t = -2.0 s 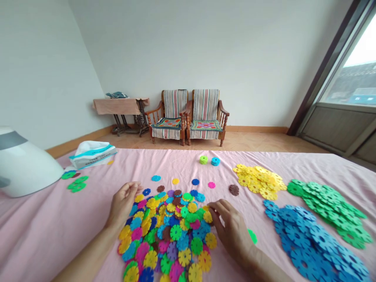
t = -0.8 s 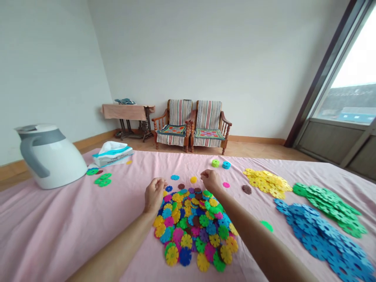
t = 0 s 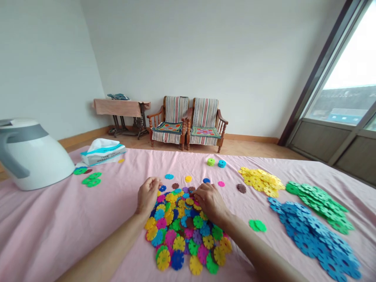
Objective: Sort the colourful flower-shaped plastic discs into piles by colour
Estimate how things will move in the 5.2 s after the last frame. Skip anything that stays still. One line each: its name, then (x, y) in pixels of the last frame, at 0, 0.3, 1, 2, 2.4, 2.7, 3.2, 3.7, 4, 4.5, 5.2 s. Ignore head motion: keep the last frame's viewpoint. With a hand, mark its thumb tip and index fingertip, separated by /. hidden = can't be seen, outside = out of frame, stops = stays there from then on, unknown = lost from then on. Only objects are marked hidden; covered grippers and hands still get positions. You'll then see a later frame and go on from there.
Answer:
brown flower disc: (192, 190) (232, 178) (244, 191) (244, 191) (244, 191) hidden hidden hidden hidden hidden hidden
brown flower disc: hidden (192, 190) (192, 190) (228, 185) (244, 182) (243, 185) (242, 190) (242, 190) (242, 190) hidden hidden
right hand: (196, 193)/(193, 197) (235, 178)/(231, 179) (211, 191)/(207, 193) (197, 188)/(193, 190) (245, 179)/(241, 180) (238, 180)/(234, 179) (198, 191)/(195, 195) (193, 195)/(192, 195) (195, 192)/(195, 196) (241, 184)/(242, 188) (246, 179)/(243, 180)

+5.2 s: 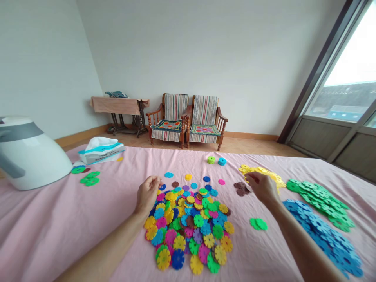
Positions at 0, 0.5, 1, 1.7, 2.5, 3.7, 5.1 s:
green flower disc: (206, 203) (207, 203) (228, 194) (266, 232) stops
yellow flower disc: (223, 208) (223, 208) (223, 208) (223, 207) (219, 196) (191, 176) (191, 176)
right hand: (246, 177)/(244, 178) (210, 205)/(206, 199) (228, 192)/(228, 193) (229, 210)/(224, 204) (221, 195)/(221, 196) (219, 196)/(217, 195) (247, 201)/(251, 205)

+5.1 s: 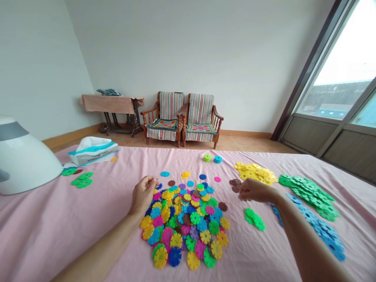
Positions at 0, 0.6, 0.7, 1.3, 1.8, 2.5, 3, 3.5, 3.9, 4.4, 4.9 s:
light blue flower disc: (210, 190) (211, 190) (210, 190) (209, 187) (185, 198) (161, 170) (166, 174) (166, 174) (166, 174) hidden hidden
left hand: (158, 178)/(158, 180) (158, 179)/(158, 181) (158, 179)/(158, 181) (161, 181)/(162, 182) (183, 200)/(184, 199) (161, 172)/(160, 172) (159, 184)/(158, 185) (165, 187)/(167, 190) (170, 188)/(175, 189) (172, 190)/(181, 186) (161, 174)/(164, 173)
right hand: (242, 197)/(246, 201) (213, 193)/(210, 188) (213, 193)/(210, 189) (212, 186)/(212, 187) (188, 201)/(189, 198) (212, 186)/(210, 187) (212, 186)/(210, 187) (202, 190)/(201, 184) (199, 192)/(193, 193) (210, 184)/(206, 185) (210, 185)/(206, 187)

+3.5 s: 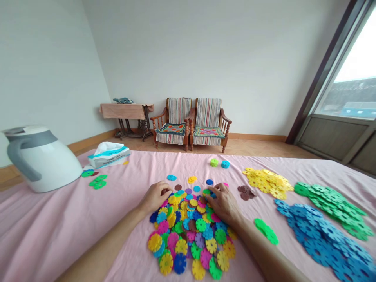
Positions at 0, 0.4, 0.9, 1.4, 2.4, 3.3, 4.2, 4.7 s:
light blue flower disc: hidden hidden hidden (159, 200) (156, 204) (169, 177) stops
left hand: (172, 191)/(174, 193) (176, 192)/(181, 193) (178, 194)/(187, 190) (168, 177)/(171, 176) (155, 208)/(153, 204) (169, 177)/(168, 176) (192, 197)/(195, 197) (191, 195)/(190, 195)
right hand: (208, 195)/(207, 189) (205, 197)/(199, 197) (217, 189)/(213, 190) stops

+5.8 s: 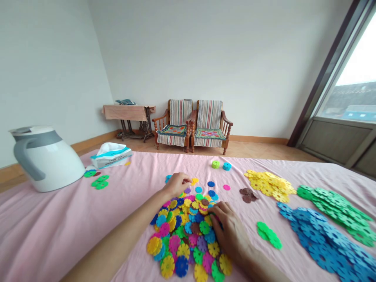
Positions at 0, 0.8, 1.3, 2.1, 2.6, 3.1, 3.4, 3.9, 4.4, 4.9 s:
light blue flower disc: (199, 190) (195, 186) (174, 178) hidden hidden hidden hidden hidden hidden hidden
yellow flower disc: hidden hidden (188, 202) (187, 202) (190, 178) (193, 181) (193, 181) (193, 181) (193, 181) hidden
yellow flower disc: hidden hidden hidden hidden hidden (162, 201) (162, 201) (163, 199) (168, 189) (193, 177)
left hand: (189, 183)/(192, 184) (193, 184)/(196, 183) (171, 173)/(173, 171) (191, 205)/(195, 204) (187, 178)/(189, 177) (184, 179)/(186, 179) (166, 195)/(168, 194) (160, 204)/(165, 198) (170, 192)/(169, 188) (190, 177)/(192, 175)

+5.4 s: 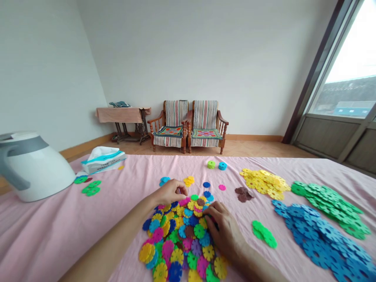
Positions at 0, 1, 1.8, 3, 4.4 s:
yellow flower disc: hidden (190, 202) (189, 182) hidden hidden
yellow flower disc: hidden hidden hidden (182, 187) (189, 182)
yellow flower disc: hidden hidden (198, 212) (198, 212) (204, 201)
left hand: (185, 198)/(187, 198) (185, 204)/(189, 205) (183, 178)/(184, 176) (182, 187)/(179, 186) (202, 213)/(206, 208)
right hand: (208, 216)/(202, 218) (208, 216)/(202, 218) (208, 216)/(202, 219) (208, 216)/(202, 218) (209, 211)/(207, 206)

